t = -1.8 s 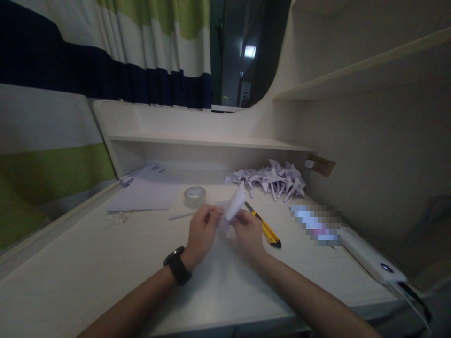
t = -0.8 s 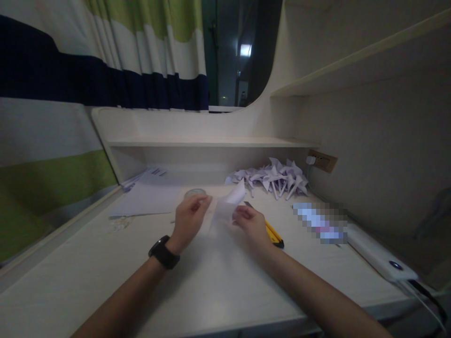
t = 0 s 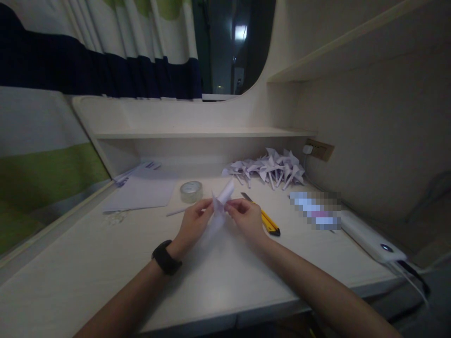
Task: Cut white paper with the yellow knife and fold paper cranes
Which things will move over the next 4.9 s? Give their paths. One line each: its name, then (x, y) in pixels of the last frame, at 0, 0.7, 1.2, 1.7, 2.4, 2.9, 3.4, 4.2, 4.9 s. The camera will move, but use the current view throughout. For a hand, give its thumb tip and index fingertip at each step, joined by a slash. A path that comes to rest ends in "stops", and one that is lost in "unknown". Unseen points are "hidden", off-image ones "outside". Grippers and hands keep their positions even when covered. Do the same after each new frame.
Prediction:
white paper pinwheel: (220, 207) (220, 208) (213, 213) (210, 215) (218, 211) (241, 193) (248, 193) (241, 207) (232, 214)
rolled white paper stick: (180, 211) (180, 211) (180, 211) (180, 211) (180, 211) (180, 211) (200, 197) (178, 240) (160, 251)
left hand: (216, 205)/(221, 204) (216, 206)/(221, 206) (217, 207)/(220, 210) (218, 213)/(219, 213) (220, 209)/(219, 211) (202, 205)/(203, 207) (202, 203)/(206, 201) (218, 210)/(223, 208) (224, 213)/(229, 211)
right hand: (227, 206)/(226, 206) (227, 208)/(226, 209) (225, 210)/(226, 205) (227, 221)/(218, 206) (226, 212)/(223, 205) (247, 189)/(247, 188) (253, 187)/(253, 186) (246, 204)/(240, 201) (239, 210)/(234, 207)

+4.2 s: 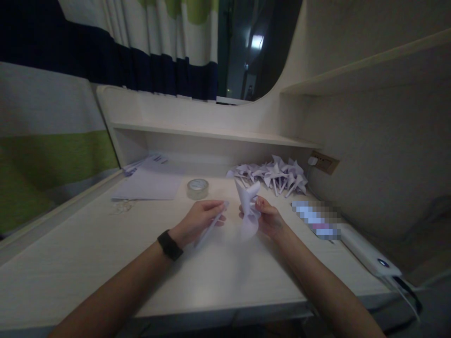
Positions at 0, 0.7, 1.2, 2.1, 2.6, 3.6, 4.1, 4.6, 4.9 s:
white paper pinwheel: (249, 207) (239, 213) (243, 208) (239, 204) (235, 202) (238, 199) (238, 197) (240, 201) (244, 201)
rolled white paper stick: (211, 226) (197, 233) (196, 242) (199, 221) (203, 225) (196, 227) (192, 228) hidden hidden
left hand: (227, 208)/(229, 207) (233, 211)/(236, 211) (233, 210)/(240, 210) (229, 209)/(236, 202) (225, 206)/(232, 201) (228, 209)/(236, 204) (229, 205)/(236, 202) (227, 213)/(236, 204) (226, 215)/(236, 206)
right hand: (255, 205)/(248, 202) (247, 211)/(241, 207) (246, 209)/(243, 207) (239, 209)/(239, 198) (237, 206)/(238, 207) (238, 209)/(239, 213) (240, 208)/(240, 214) (238, 211)/(237, 216) (239, 214)/(234, 214)

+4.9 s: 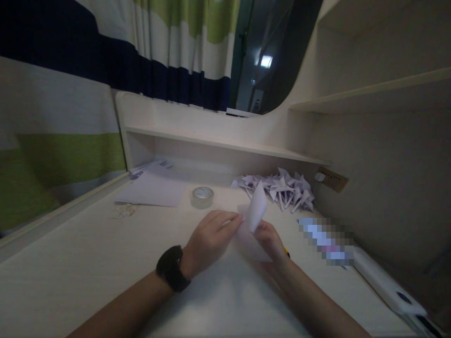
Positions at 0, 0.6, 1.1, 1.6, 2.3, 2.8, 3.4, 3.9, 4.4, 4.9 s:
white paper pinwheel: (254, 216) (249, 216) (248, 217) (247, 218) (248, 220) (249, 219) (251, 218) (249, 215) (248, 217) (244, 216)
right hand: (247, 230)/(242, 229) (246, 228)/(248, 234) (247, 229)/(247, 233) (246, 228)/(245, 232) (247, 229)/(249, 235) (246, 228)/(247, 235) (251, 232)/(250, 239) (248, 227)/(250, 236) (248, 226)/(251, 236) (246, 228)/(243, 230)

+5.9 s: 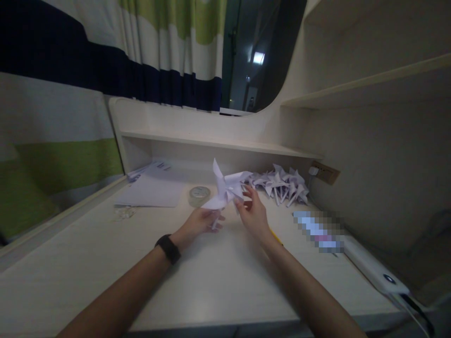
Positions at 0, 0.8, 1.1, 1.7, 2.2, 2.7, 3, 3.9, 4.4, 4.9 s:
white paper pinwheel: (226, 190) (227, 187) (231, 191) (226, 190) (216, 186) (217, 185) (251, 174) (265, 183) stops
rolled white paper stick: (217, 217) (221, 216) (223, 221) (223, 219) (220, 218) (223, 215) (254, 199) (265, 201) hidden hidden
left hand: (221, 212)/(223, 213) (224, 217)/(226, 217) (228, 222)/(227, 226) (226, 222)/(228, 222) (224, 218)/(225, 217) (226, 217)/(226, 215) (223, 218)/(221, 212) (219, 220)/(220, 217) (173, 193)/(175, 194) (141, 185)/(130, 190)
right hand: (238, 199)/(244, 188) (245, 200)/(246, 202) (225, 212)/(225, 226) (230, 211)/(232, 221) (224, 219)/(225, 221) (225, 219)/(222, 221) (255, 199)/(254, 202) (263, 197)/(265, 202) (257, 192)/(259, 197) (180, 207)/(184, 212)

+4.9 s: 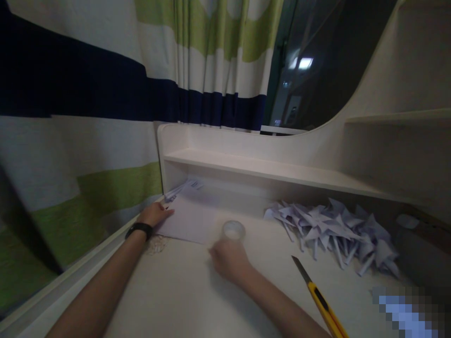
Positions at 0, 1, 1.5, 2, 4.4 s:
white paper sheet: (193, 215) (190, 209) (190, 206) (189, 204) (266, 320)
left hand: (176, 209)/(166, 212) (175, 204)/(173, 205) unknown
right hand: (212, 250)/(215, 255) (190, 238)/(194, 231) (190, 238)/(193, 231) (192, 235)/(194, 230) (290, 286)/(292, 276)

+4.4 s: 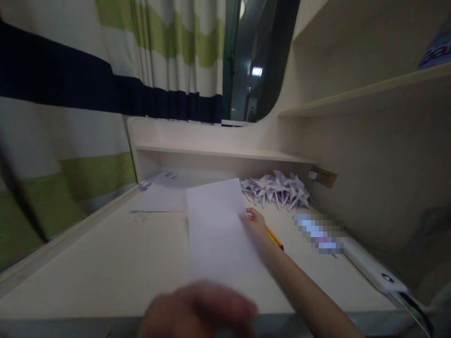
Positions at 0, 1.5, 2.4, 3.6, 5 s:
white paper sheet: (225, 237) (228, 237) (230, 236) (225, 235) (219, 216)
left hand: (188, 274)/(209, 274) (190, 203)/(189, 196) (179, 197)/(183, 206) (187, 204)/(188, 205) unknown

